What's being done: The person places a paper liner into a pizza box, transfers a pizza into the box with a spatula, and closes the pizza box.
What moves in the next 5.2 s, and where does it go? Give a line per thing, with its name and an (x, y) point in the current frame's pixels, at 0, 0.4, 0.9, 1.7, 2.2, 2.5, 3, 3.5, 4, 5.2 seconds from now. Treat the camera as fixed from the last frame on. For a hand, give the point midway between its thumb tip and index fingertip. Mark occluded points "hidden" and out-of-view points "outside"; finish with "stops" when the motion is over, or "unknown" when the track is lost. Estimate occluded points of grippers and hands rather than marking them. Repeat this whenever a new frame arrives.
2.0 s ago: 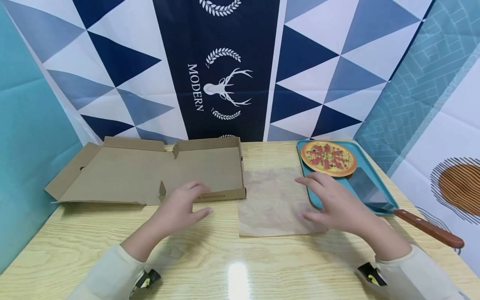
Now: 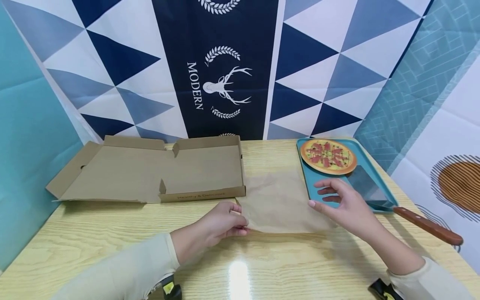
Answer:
tan paper liner: (279, 203) (282, 212) (285, 231) (279, 230) (275, 195) (271, 180) (271, 172) (260, 170) (254, 169) (217, 152)
left hand: (254, 218) (253, 222) (249, 232) (241, 233) (236, 212) (233, 200) (226, 196) (225, 164) (230, 164) (194, 150)
right hand: (320, 194) (326, 190) (341, 182) (335, 161) (329, 156) (323, 159) (321, 151) (307, 147) (299, 147) (272, 156)

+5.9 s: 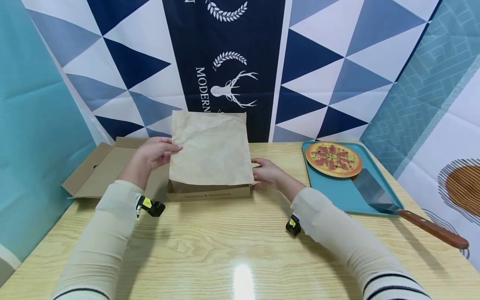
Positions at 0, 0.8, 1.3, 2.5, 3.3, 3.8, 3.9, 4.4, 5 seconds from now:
tan paper liner: (211, 148) (206, 152) (210, 157) (215, 165) stops
left hand: (190, 145) (188, 147) (193, 148) (201, 153) unknown

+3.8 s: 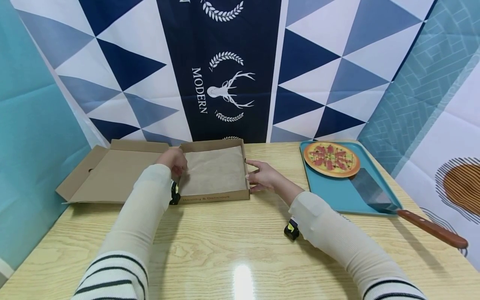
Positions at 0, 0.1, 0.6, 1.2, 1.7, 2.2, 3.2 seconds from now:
left hand: (193, 168) (193, 168) (195, 162) (203, 160) (207, 165) (209, 170) (229, 185)
right hand: (254, 169) (254, 169) (254, 169) (254, 169) (254, 170) (263, 166) (296, 177)

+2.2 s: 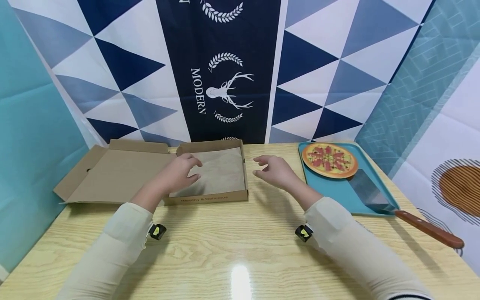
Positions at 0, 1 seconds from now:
left hand: (208, 171) (228, 185)
right hand: (262, 167) (295, 178)

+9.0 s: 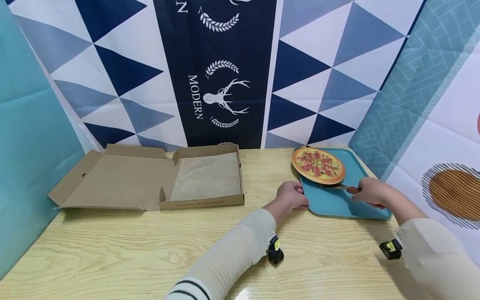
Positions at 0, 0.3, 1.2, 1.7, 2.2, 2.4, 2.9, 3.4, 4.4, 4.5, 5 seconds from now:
round toy pizza: (318, 165) (317, 166) (308, 165) (294, 163) (277, 162) (272, 162) (253, 166) (233, 164) (213, 167) (212, 168) (208, 171)
metal spatula with wooden handle: (341, 187) (342, 187) (340, 183) (327, 182) (312, 180) (307, 181) (288, 182) (266, 179) (241, 175) (239, 176) (234, 176)
left hand: (315, 195) (314, 193) (303, 199) (279, 200) (256, 200) (247, 198) (208, 190) (184, 185) (174, 199) stops
right hand: (363, 202) (366, 202) (364, 198) (351, 195) (337, 193) (330, 193) (311, 194) (289, 190) (263, 182) (261, 182) (255, 179)

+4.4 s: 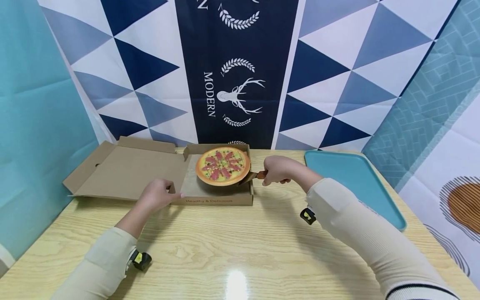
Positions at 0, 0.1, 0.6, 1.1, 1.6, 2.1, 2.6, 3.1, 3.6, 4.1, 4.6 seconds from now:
round toy pizza: (223, 165) (222, 166) (218, 169) (218, 170) (217, 168) (217, 168) (217, 170) (218, 174) stops
metal spatula with wooden handle: (252, 176) (250, 176) (245, 176) (245, 174) (243, 169) (243, 169) (250, 173) (261, 171) (274, 164) (279, 166) (273, 163)
right hand: (274, 184) (272, 183) (266, 180) (264, 180) (260, 170) (263, 161) (272, 164) (280, 159) (295, 153) (303, 167) (298, 170)

